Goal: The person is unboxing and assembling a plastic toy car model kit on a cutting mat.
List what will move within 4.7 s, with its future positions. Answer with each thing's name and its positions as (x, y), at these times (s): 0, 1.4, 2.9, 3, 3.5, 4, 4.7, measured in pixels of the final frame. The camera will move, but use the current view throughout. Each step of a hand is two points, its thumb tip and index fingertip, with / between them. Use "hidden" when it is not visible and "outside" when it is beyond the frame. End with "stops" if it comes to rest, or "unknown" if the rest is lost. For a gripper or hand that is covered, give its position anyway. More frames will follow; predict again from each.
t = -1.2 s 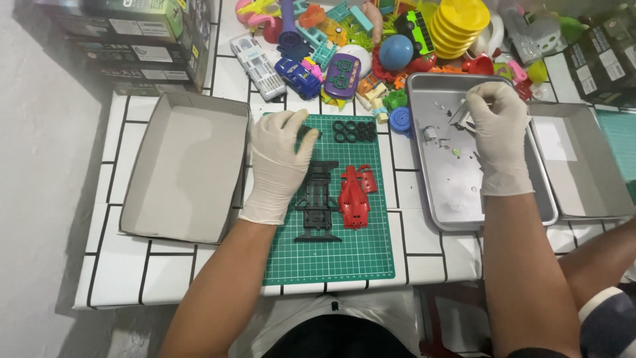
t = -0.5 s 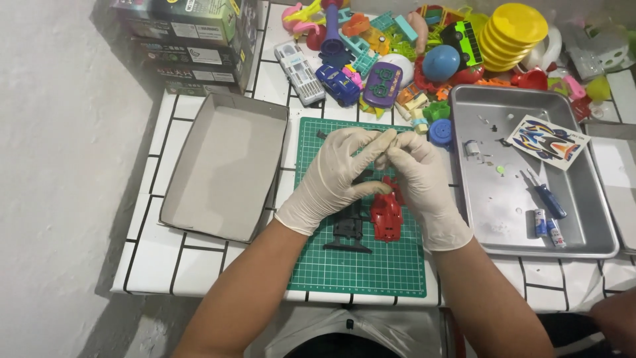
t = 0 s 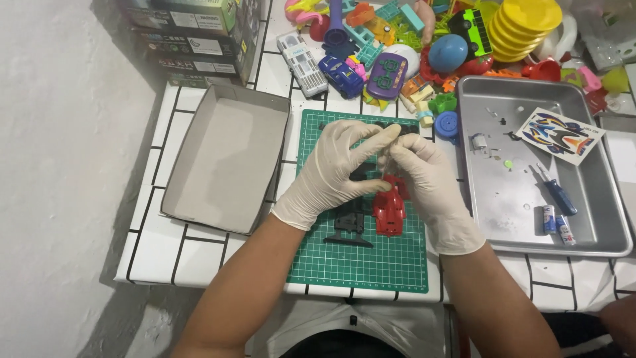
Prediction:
thin metal axle rods: (386, 162) (380, 159) (311, 203) (312, 204) (313, 204) (318, 208) hidden
left hand: (395, 196)/(396, 128) (391, 200)/(389, 127) (325, 223)/(301, 187) (324, 223)/(301, 187) (323, 225)/(299, 188) (323, 226)/(314, 185) (303, 224)/(310, 207)
right hand: (393, 148)/(393, 153) (372, 161)/(373, 171) (390, 153)/(386, 139) (390, 153)/(386, 141) (394, 150)/(387, 143) stops

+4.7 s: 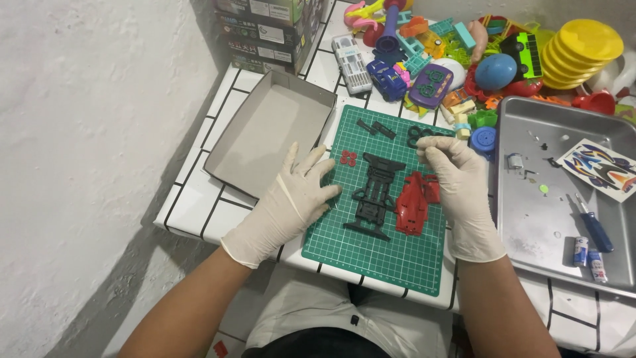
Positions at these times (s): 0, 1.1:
left hand: (325, 207)/(335, 192) (325, 193)/(329, 189)

